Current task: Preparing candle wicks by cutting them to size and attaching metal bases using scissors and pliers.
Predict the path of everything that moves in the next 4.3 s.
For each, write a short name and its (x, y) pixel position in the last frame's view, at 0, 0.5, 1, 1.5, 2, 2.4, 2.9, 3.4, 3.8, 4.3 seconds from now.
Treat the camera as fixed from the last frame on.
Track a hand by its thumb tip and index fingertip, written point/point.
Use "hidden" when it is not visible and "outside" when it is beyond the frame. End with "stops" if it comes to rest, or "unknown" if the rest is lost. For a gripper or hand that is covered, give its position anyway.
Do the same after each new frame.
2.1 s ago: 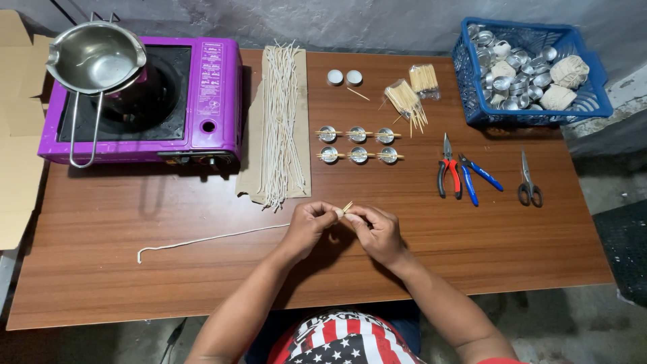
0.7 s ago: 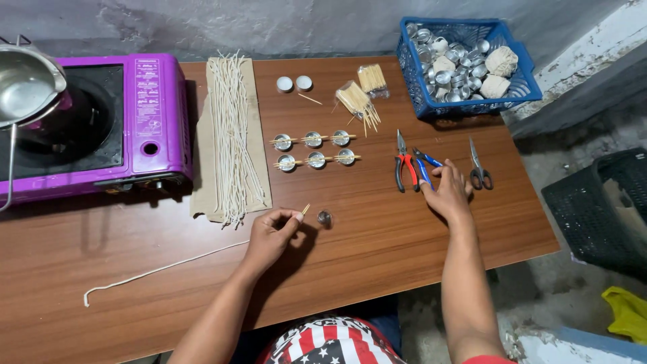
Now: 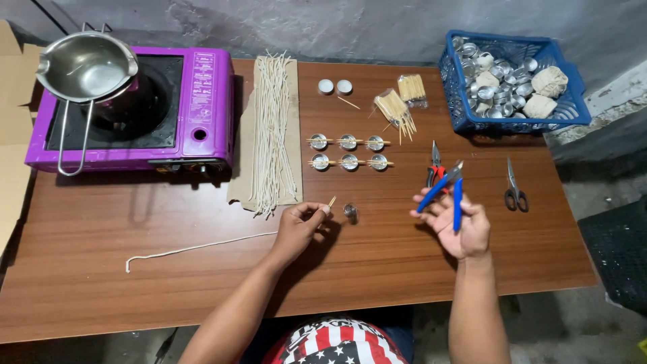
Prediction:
blue-handled wire cutters: (449, 189) (344, 239) (341, 235) (343, 236) (343, 236) (344, 239) (343, 241) (343, 238) (346, 243) (443, 179)
small coil of thin wire: (350, 211) (347, 214) (349, 216) (347, 212) (346, 214) (348, 215) (331, 210) stops
right hand: (463, 206)/(447, 186) (355, 243)/(335, 236) (351, 237)/(335, 233) (351, 237)/(336, 236) (351, 237)/(335, 235) (350, 238)/(335, 237) (352, 244)/(330, 242) (352, 238)/(332, 236) (361, 240)/(332, 245) (444, 183)/(439, 172)

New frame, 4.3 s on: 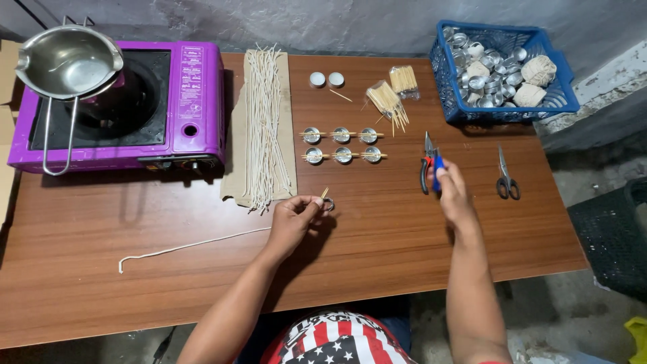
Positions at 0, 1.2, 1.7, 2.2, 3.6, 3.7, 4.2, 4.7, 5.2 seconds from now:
pair of wooden toothpicks: (322, 196) (333, 206) (331, 208) (333, 205) (332, 210) (331, 210) (332, 209) (332, 208) (336, 202)
blue-handled wire cutters: (438, 169) (462, 166) stops
left hand: (323, 201)/(324, 200) (328, 211)/(331, 210) (324, 213)/(328, 210) (327, 215)/(328, 209) (326, 216)/(327, 210) (327, 216)/(327, 210) (328, 215)/(326, 209) (320, 216)/(322, 208) (327, 207)/(328, 207)
right hand: (439, 174)/(433, 163) (340, 202)/(336, 202) (338, 206)/(333, 205) (336, 204)/(333, 204) (335, 209)/(332, 210) (335, 210)/(331, 210) (335, 209)/(331, 209) (336, 211)/(333, 210) (343, 202)/(341, 202)

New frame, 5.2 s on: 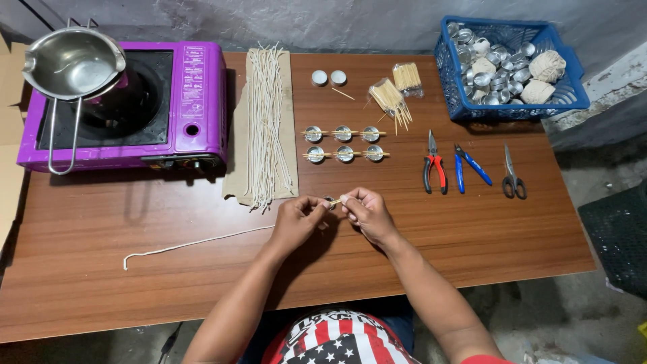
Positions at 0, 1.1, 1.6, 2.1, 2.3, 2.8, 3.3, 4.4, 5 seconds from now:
pair of wooden toothpicks: (337, 201) (323, 195) (322, 198) (325, 198) (326, 199) stops
red and black needle-nose pliers: (434, 161) (436, 155) (374, 206) (346, 233) stops
left hand: (327, 206)/(328, 206) (320, 197)/(317, 201) (317, 198)/(315, 203) (319, 200)/(313, 207) (321, 201)/(314, 207) (321, 202)/(317, 208) (322, 203)/(320, 210) (323, 204)/(316, 212) (325, 203)/(322, 208)
right hand: (344, 200)/(342, 200) (433, 161)/(439, 171) (385, 214)/(373, 204) (353, 240)/(346, 242) (352, 241)/(345, 243) (348, 240)/(346, 247) (345, 240)/(352, 252) (347, 242)/(342, 247) (344, 240)/(342, 250)

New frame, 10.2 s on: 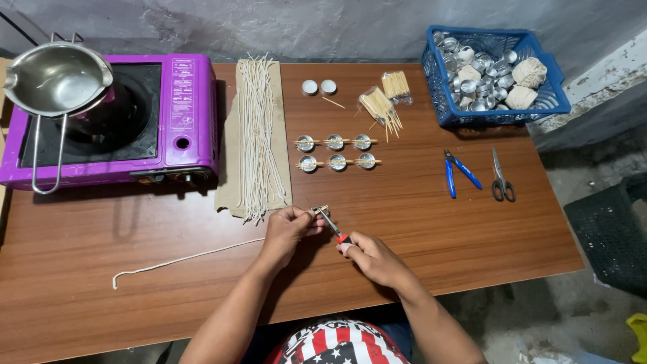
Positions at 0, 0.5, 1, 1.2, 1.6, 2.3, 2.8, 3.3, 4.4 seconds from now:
pair of wooden toothpicks: (318, 210) (318, 209) (319, 210) (319, 211) (322, 214) (325, 219) (327, 223) (327, 227) (330, 214)
red and black needle-nose pliers: (342, 238) (410, 182) (425, 174) stops
left hand: (315, 212)/(313, 218) (313, 212)/(310, 217) (315, 212)/(312, 218) (315, 212)/(313, 218) (319, 216)/(317, 220) (322, 221)/(322, 223) (322, 224)/(322, 226) (322, 228)/(322, 229) (301, 237)/(296, 232)
right hand: (345, 251)/(350, 257) (401, 198)/(413, 195) (416, 186)/(430, 176) (416, 187)/(430, 178) (361, 202)/(358, 197) (331, 219)/(327, 218) (331, 221)/(330, 220) (332, 227)/(331, 227) (342, 214)/(341, 214)

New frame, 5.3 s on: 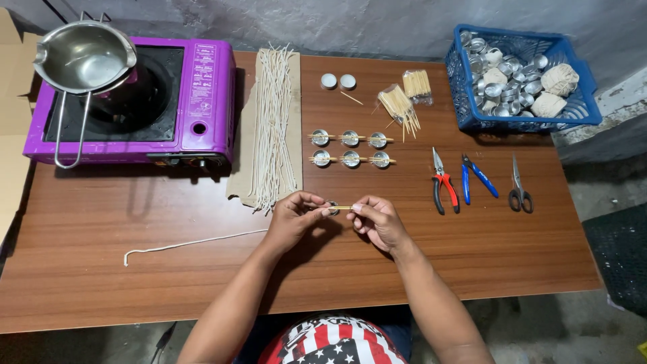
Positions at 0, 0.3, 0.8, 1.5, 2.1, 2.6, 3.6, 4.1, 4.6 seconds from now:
pair of wooden toothpicks: (342, 207) (342, 208) (340, 211) (339, 219) (337, 219) (336, 223) (333, 224) stops
left hand: (327, 211)/(321, 201) (329, 213)/(321, 201) (330, 217)/(323, 204) (330, 224)/(317, 213) (328, 222)/(324, 206) (329, 225)/(315, 210) (327, 226)/(310, 210) (330, 225)/(313, 211) (332, 224)/(316, 210)
right hand: (354, 207)/(355, 209) (354, 209)/(354, 211) (352, 211)/(352, 213) (350, 217)/(354, 219) (348, 217)/(351, 217) (344, 220)/(348, 222) stops

